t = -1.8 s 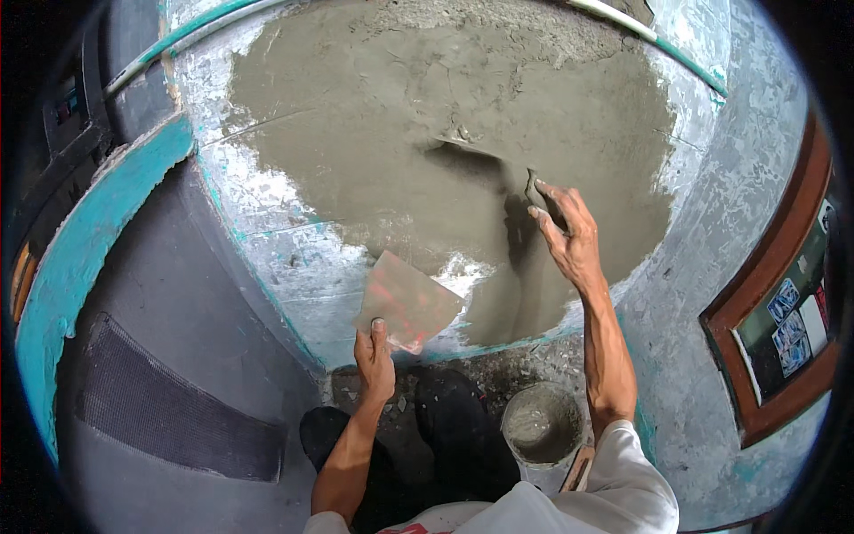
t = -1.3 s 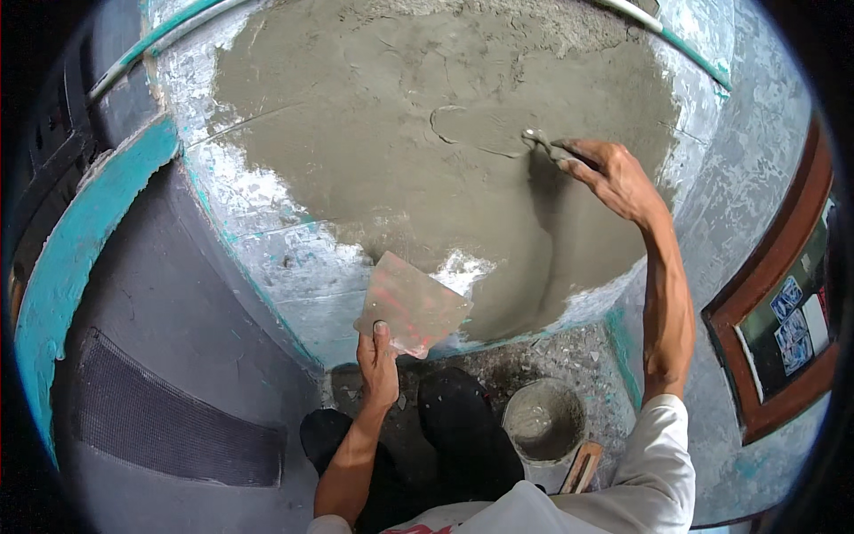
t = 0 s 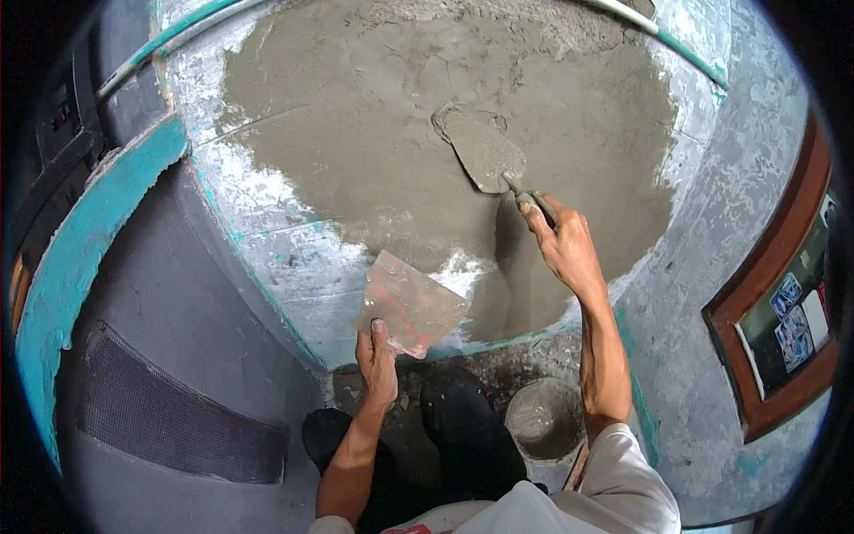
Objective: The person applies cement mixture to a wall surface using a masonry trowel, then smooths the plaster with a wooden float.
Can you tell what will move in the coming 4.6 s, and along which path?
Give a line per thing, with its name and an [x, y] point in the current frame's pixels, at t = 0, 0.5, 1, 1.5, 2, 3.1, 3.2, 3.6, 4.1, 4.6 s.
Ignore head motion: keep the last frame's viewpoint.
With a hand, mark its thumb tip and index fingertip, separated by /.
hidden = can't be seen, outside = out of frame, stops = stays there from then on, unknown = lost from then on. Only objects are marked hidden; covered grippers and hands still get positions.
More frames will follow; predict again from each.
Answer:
pointed masonry trowel: [490, 156] [516, 173] [528, 225] [533, 210] [507, 175] [531, 182] [535, 182] [507, 155] [530, 181] [522, 168]
cement-coated red plastic scraper plate: [411, 303] [401, 300] [400, 299] [393, 298] [398, 302] stops
left hand: [376, 323]/[380, 305] [365, 320]/[373, 307] stops
right hand: [531, 210]/[540, 202] [548, 234]/[547, 235] [551, 282]/[548, 286] [555, 267]/[557, 267] [530, 226]/[536, 229] [553, 236]/[560, 238] [557, 246]/[563, 246] [529, 210]/[541, 202] [554, 243]/[553, 252] [548, 229]/[550, 234]

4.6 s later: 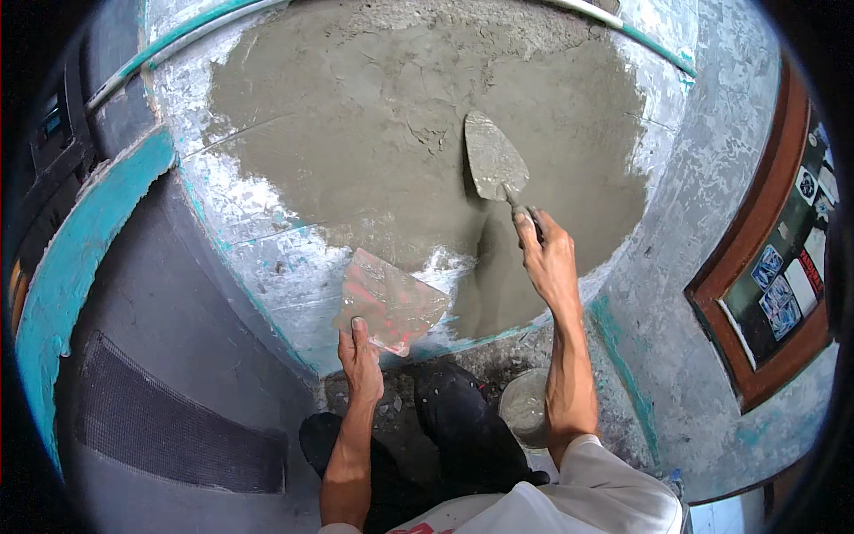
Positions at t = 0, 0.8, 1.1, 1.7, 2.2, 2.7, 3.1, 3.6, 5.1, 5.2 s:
pointed masonry trowel: [496, 164] [464, 179] [472, 192] [470, 174] [477, 194] [499, 192] [482, 205] [488, 194] [475, 292] [512, 333]
cement-coated red plastic scraper plate: [391, 302] [381, 298] [384, 299] [389, 298] [386, 299] [384, 301] [384, 299] [389, 301] [339, 302] [337, 307]
left hand: [354, 324]/[362, 309] [348, 322]/[355, 307] [349, 324]/[353, 307] [357, 321]/[359, 307] [353, 319]/[356, 305] [350, 321]/[356, 308] [350, 319]/[354, 304] [353, 321]/[360, 308] [313, 324]/[317, 311] [313, 324]/[317, 313]
right hand: [524, 220]/[527, 226] [500, 240]/[508, 238] [505, 245]/[515, 245] [501, 221]/[512, 223] [507, 237]/[511, 240] [522, 238]/[524, 246] [510, 245]/[511, 258] [518, 237]/[519, 245] [505, 331]/[506, 321] [538, 368]/[541, 358]

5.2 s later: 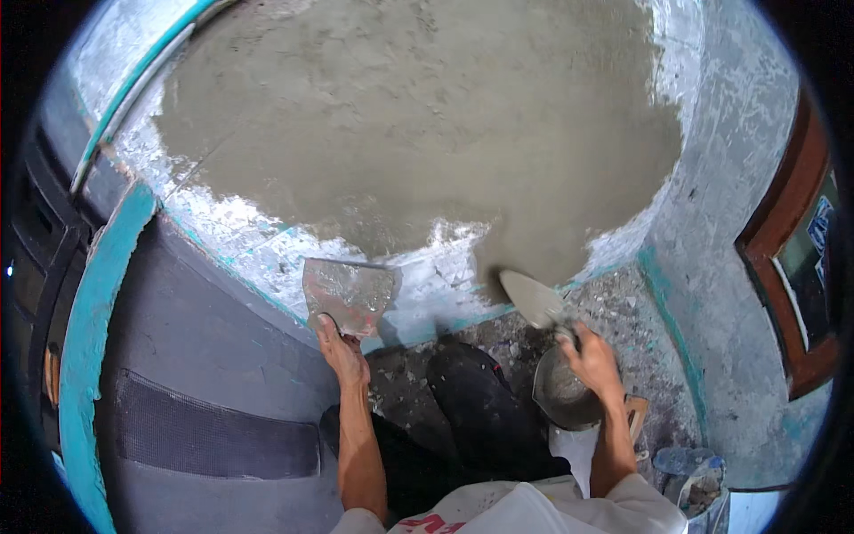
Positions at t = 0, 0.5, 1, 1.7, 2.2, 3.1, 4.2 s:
pointed masonry trowel: [536, 303] [482, 161] [482, 167] [598, 370] [571, 398] [573, 381] [578, 332]
cement-coated red plastic scraper plate: [347, 295] [379, 293] [369, 297] [378, 295] [388, 299] [421, 298] [479, 280]
left hand: [322, 317]/[329, 303] [351, 313]/[355, 298] [340, 319]/[346, 304] [350, 310]/[351, 298] [362, 317]/[358, 301] [387, 311]/[389, 297] [438, 295]/[451, 275]
right hand: [567, 342]/[571, 329] [521, 224]/[523, 211] [516, 229]/[517, 226] [622, 400]/[630, 384] [580, 418]/[583, 419] [604, 416]/[601, 409] [626, 361]/[632, 343]

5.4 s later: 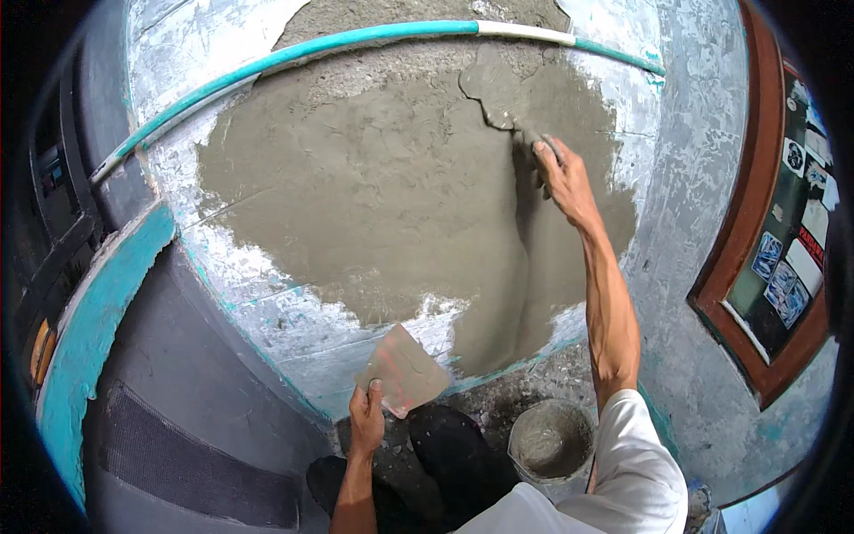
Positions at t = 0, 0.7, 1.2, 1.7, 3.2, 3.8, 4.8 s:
pointed masonry trowel: [498, 97] [484, 118] [462, 206] [546, 142] [450, 234] [557, 435] [551, 447]
cement-coated red plastic scraper plate: [404, 370] [408, 371] [401, 370] [400, 368] [360, 361] [348, 362] [392, 371]
left hand: [375, 383]/[381, 372] [380, 383]/[386, 372] [374, 382]/[382, 373] [368, 380]/[371, 366] [331, 376]/[335, 364] [321, 374]/[320, 365] [361, 375]/[362, 364]
right hand: [537, 147]/[538, 147] [519, 165]/[516, 172] [511, 233]/[514, 229] [570, 182]/[572, 183] [495, 271]/[500, 260] [570, 456]/[572, 445] [585, 462]/[583, 458]

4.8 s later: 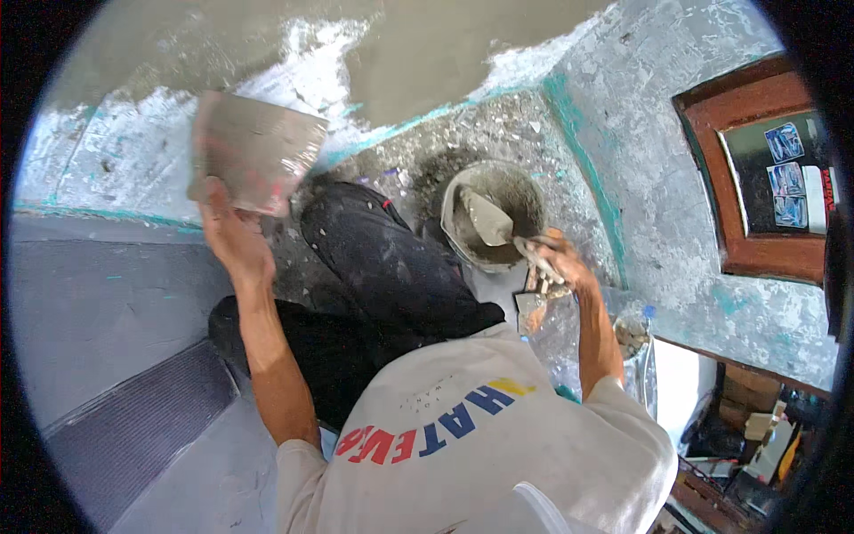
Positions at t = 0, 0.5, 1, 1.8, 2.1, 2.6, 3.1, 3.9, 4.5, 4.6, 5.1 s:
pointed masonry trowel: [491, 222] [458, 116] [486, 68] hidden hidden hidden hidden hidden hidden hidden outside
cement-coated red plastic scraper plate: [256, 152] [383, 125] [220, 100] [151, 118] [208, 149] [213, 161] [202, 167] [208, 159] [201, 160] [197, 165] [193, 168]
left hand: [209, 180]/[216, 158] [308, 124]/[340, 110] [148, 166]/[191, 112] [125, 198]/[136, 154] [183, 200]/[192, 173] [186, 211]/[194, 184] [178, 217]/[185, 189] [178, 212]/[188, 185] [174, 216]/[183, 188] [171, 220]/[180, 191] [167, 222]/[172, 192]
right hand: [534, 249]/[530, 240] [498, 191]/[512, 157] [511, 157]/[525, 129] unknown

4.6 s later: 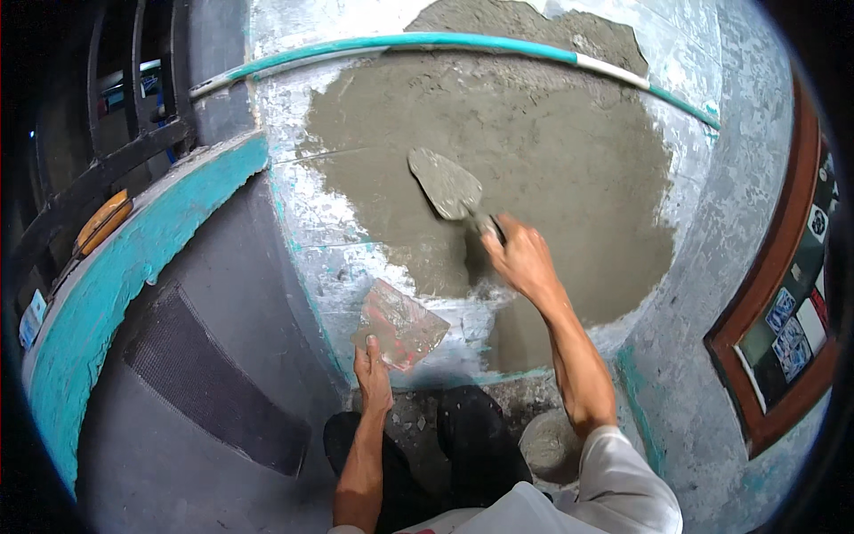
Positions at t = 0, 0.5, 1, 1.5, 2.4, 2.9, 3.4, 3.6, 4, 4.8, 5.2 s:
pointed masonry trowel: [450, 188] [445, 223] [523, 287] [561, 451] [567, 425] [553, 353] [522, 312] [507, 218] [478, 160] [476, 231] [581, 448]
cement-coated red plastic scraper plate: [400, 324] [395, 324] [400, 328] [398, 326] [436, 344] [489, 339] [438, 278] [432, 303] [417, 327] [407, 325] [411, 333]
left hand: [368, 339]/[377, 330] [365, 339]/[370, 327] [369, 337]/[371, 329] [371, 333]/[370, 324] [405, 342]/[409, 336] [454, 325]/[467, 316] [408, 301]/[414, 279] [397, 318]/[401, 300] [386, 336]/[393, 327] [372, 336]/[378, 324] [385, 334]/[389, 328]
right hand: [488, 227]/[498, 220] [484, 261]/[495, 256] [559, 332]/[563, 322] [572, 469]/[573, 468] [597, 461]/[595, 455] [576, 393]/[584, 376] [582, 338]/[578, 319] [561, 266]/[557, 241] [517, 221]/[524, 210] [512, 281]/[520, 272] [596, 458]/[605, 451]

